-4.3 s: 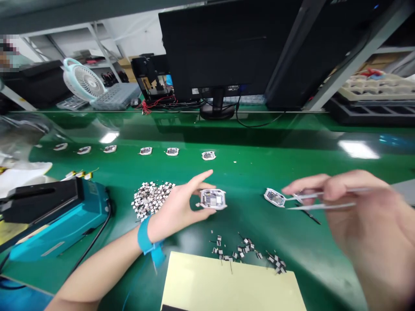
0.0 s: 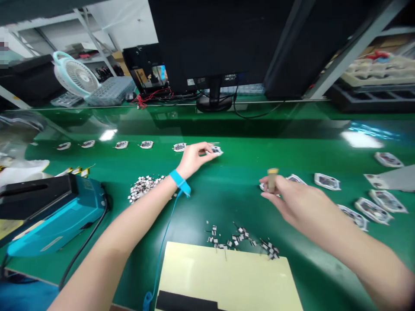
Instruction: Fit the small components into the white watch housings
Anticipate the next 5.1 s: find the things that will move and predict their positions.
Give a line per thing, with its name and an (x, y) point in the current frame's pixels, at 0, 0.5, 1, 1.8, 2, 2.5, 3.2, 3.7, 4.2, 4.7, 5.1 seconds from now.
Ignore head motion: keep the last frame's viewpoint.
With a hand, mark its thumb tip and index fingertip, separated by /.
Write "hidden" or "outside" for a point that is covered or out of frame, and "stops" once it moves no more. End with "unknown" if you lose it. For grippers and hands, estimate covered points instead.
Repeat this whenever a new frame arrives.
white watch housing: (215, 151) (189, 148) stops
white watch housing: (265, 187) (265, 187) (265, 187) (265, 187) (265, 187) (250, 196) (249, 192) (247, 191) (251, 185) stops
metal tweezers: (272, 181) (300, 218) (315, 235) stops
black pry stick: (305, 201) (305, 201) (301, 196) (296, 187) (295, 185) (266, 194) (255, 183) (266, 184) (292, 191) (286, 189) (269, 189)
small wired component: hidden hidden hidden hidden hidden (240, 192) hidden hidden (253, 194) (246, 193) hidden
left hand: (219, 156)/(214, 156) (248, 181)/(248, 183) (249, 232)/(246, 233) (247, 220)/(248, 224) (241, 213)/(243, 216) (240, 194)/(240, 194) (250, 205)/(250, 207) (242, 191)/(242, 192) (251, 198)/(252, 196) (250, 196)/(253, 196) (246, 190)/(249, 192)
right hand: (268, 190)/(272, 195) (296, 220)/(307, 227) (280, 195)/(282, 181) (302, 197)/(304, 200) (294, 192)/(290, 192) (251, 207)/(265, 195) (257, 192)/(255, 191) (256, 192)/(259, 190) (258, 194)/(291, 202) (258, 196)/(286, 197) (251, 196)/(263, 194)

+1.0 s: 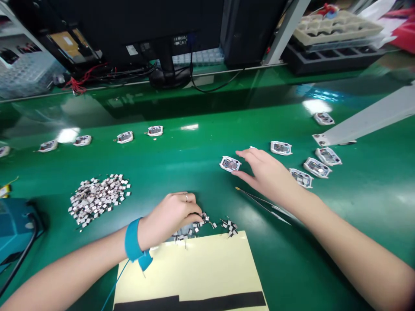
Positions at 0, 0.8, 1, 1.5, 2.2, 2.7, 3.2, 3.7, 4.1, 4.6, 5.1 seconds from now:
white watch housing: (230, 164) (230, 164) (230, 164) (211, 178) (208, 175) (204, 174) (201, 168) (201, 168) (206, 170) stops
black pry stick: (254, 169) (248, 161) (247, 159) (223, 173) (212, 165) (222, 163) (237, 167) (235, 166) (224, 168) stops
left hand: (205, 218)/(204, 218) (203, 205)/(205, 208) (199, 199)/(200, 202) (194, 180)/(195, 180) (205, 189)/(208, 190) (196, 176)/(199, 177) (202, 182)/(202, 180) (201, 180)/(205, 179) (202, 174)/(207, 175) (207, 175)/(209, 174) (207, 175)/(209, 174)
right hand: (236, 172)/(237, 157) (255, 169)/(257, 172) (246, 166)/(243, 166) (210, 189)/(221, 175) (215, 173)/(212, 172) (214, 174)/(216, 170) (207, 177)/(236, 180) (210, 178)/(233, 174) (208, 178)/(218, 175) (211, 177)/(219, 174) (212, 178)/(228, 173)

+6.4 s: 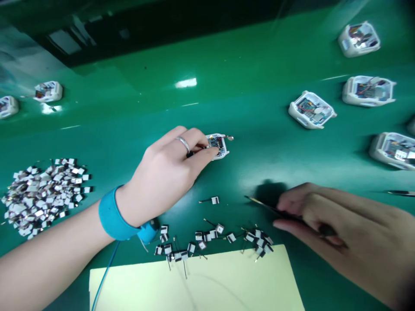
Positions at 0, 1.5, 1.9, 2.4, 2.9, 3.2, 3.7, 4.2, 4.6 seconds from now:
white watch housing: (217, 146) (217, 147) (216, 147) (216, 147) (218, 164) (220, 158) (234, 168) (239, 178) (251, 188)
black pry stick: (326, 230) (240, 141) (234, 143) (235, 140) hidden hidden hidden hidden hidden
left hand: (211, 154)/(215, 155) (208, 153)/(211, 156) (211, 154)/(210, 157) (211, 153)/(215, 153) (206, 176)/(258, 114) (224, 177)/(249, 116) unknown
right hand: (284, 221)/(311, 233) (232, 147)/(237, 149) (227, 144)/(243, 157) (224, 143)/(246, 156) (256, 145)/(247, 152) (240, 157)/(235, 162) unknown

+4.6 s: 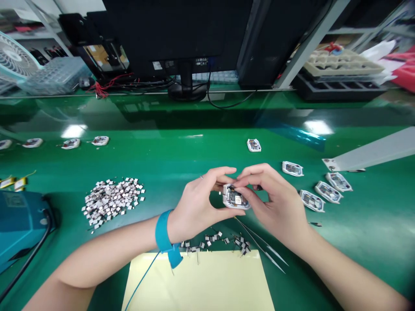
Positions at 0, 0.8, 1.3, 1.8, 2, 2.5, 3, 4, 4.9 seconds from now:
white watch housing: (236, 197) (234, 207) (178, 187) stops
white watch housing: (254, 145) (254, 145) (254, 145) (247, 146) (247, 174) (243, 185) (245, 184) (246, 187) (246, 188)
small wired component: (218, 215) (218, 215) (218, 215) (217, 212) (217, 210) (216, 206) hidden hidden hidden
left hand: (245, 212)/(238, 171) (245, 222)/(240, 185) (183, 193)/(183, 178) (223, 219)/(229, 220) (222, 214)/(218, 217) (219, 205)/(219, 203) (220, 205)/(223, 203) (242, 188)/(244, 191) (244, 190)/(239, 195)
right hand: (240, 185)/(235, 187) (240, 201)/(239, 206) (277, 142)/(253, 139) (246, 149)/(244, 143) (248, 180)/(250, 171) (249, 186)/(240, 187) (252, 183)/(254, 184) (245, 194)/(241, 183) (245, 196)/(243, 185)

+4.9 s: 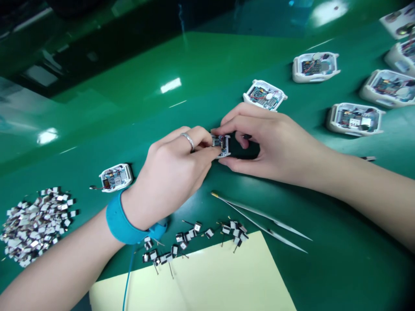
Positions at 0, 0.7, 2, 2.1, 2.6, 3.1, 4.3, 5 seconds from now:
white watch housing: (220, 145) (220, 146) (219, 145) (217, 145) (215, 145) (213, 145) (181, 186) hidden
right hand: (223, 159)/(215, 141) (224, 159)/(215, 140) (253, 118)/(233, 126) (250, 129)/(230, 119) (230, 146)/(243, 149) (225, 151)/(244, 162) unknown

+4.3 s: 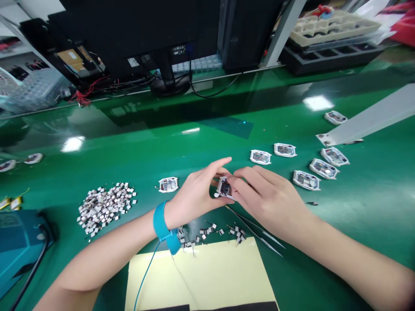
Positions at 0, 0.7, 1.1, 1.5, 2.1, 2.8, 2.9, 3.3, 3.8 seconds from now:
white watch housing: (224, 187) (220, 193) (218, 199) (216, 202) (194, 182) (160, 170) stops
white watch housing: (261, 157) (261, 157) (261, 157) (261, 157) (254, 162) (247, 168) (248, 170) (246, 175) (235, 181)
left hand: (231, 200)/(235, 161) (229, 204)/(221, 166) (229, 217)/(217, 172) (229, 220)/(216, 179) (200, 191)/(192, 169) (216, 223)/(220, 226) (220, 224)/(217, 229) (204, 219)/(208, 219) (205, 188)/(210, 183)
right hand: (237, 183)/(235, 187) (227, 186)/(223, 185) (221, 188)/(218, 191) (221, 194)/(226, 200) (235, 175)/(224, 160) (246, 173)/(244, 164) (248, 171)/(246, 165) (249, 171)/(254, 173) (241, 180)/(243, 171)

